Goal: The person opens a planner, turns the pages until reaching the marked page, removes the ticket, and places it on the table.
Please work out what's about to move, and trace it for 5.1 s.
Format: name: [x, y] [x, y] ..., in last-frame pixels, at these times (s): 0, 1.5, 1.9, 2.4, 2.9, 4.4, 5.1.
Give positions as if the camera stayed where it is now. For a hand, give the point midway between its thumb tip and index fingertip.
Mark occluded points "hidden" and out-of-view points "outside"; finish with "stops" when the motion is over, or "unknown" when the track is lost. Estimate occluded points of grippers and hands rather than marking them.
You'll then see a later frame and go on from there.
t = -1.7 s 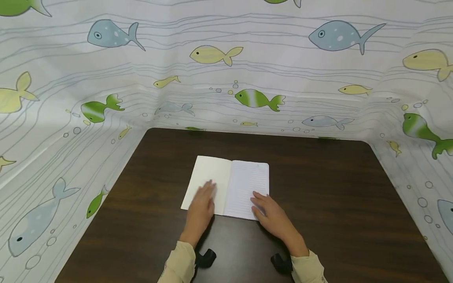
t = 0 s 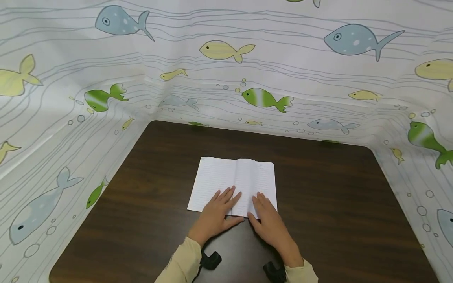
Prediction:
left hand: [235, 203] [223, 201] [201, 189] [238, 195] [240, 198] [232, 199] [229, 202]
right hand: [248, 205] [267, 192] [255, 200] [255, 195] [263, 186] [265, 184] [269, 184]

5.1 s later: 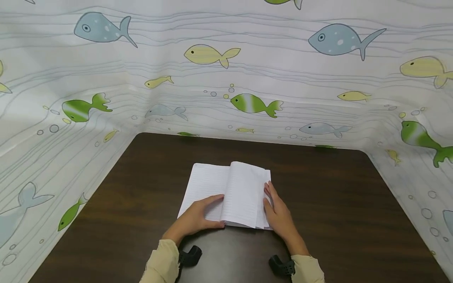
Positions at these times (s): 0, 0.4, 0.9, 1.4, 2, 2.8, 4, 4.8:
left hand: [221, 212] [200, 196] [229, 203] [240, 212] [233, 208] [227, 204] [239, 213] [243, 215]

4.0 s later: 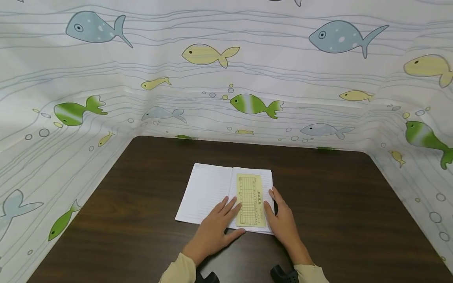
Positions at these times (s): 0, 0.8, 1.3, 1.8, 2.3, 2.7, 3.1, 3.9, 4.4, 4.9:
pale yellow paper ticket: [251, 200] [255, 202] [256, 200] [259, 198] [285, 189] [297, 193] [302, 197] [304, 201] stops
left hand: [240, 219] [244, 221] [244, 219] [241, 218] [240, 219] [238, 219] [239, 219] [239, 219] [239, 218] [192, 198]
right hand: [267, 195] [264, 198] [266, 196] [269, 197] [295, 190] [309, 192] [314, 195] [314, 189] [246, 217] [255, 214]

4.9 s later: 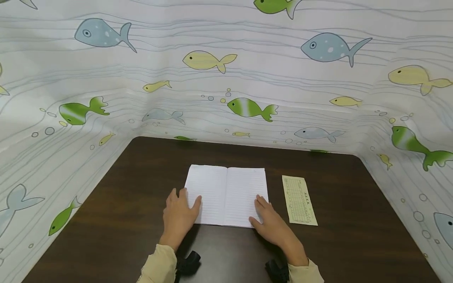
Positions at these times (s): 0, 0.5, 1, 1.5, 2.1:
light blue Gambit notebook: [226, 196] [225, 195] [235, 195] stops
left hand: [190, 195] [187, 182] [238, 226] [226, 213] [230, 215]
right hand: [250, 212] [249, 212] [257, 193] [246, 206] [244, 208]

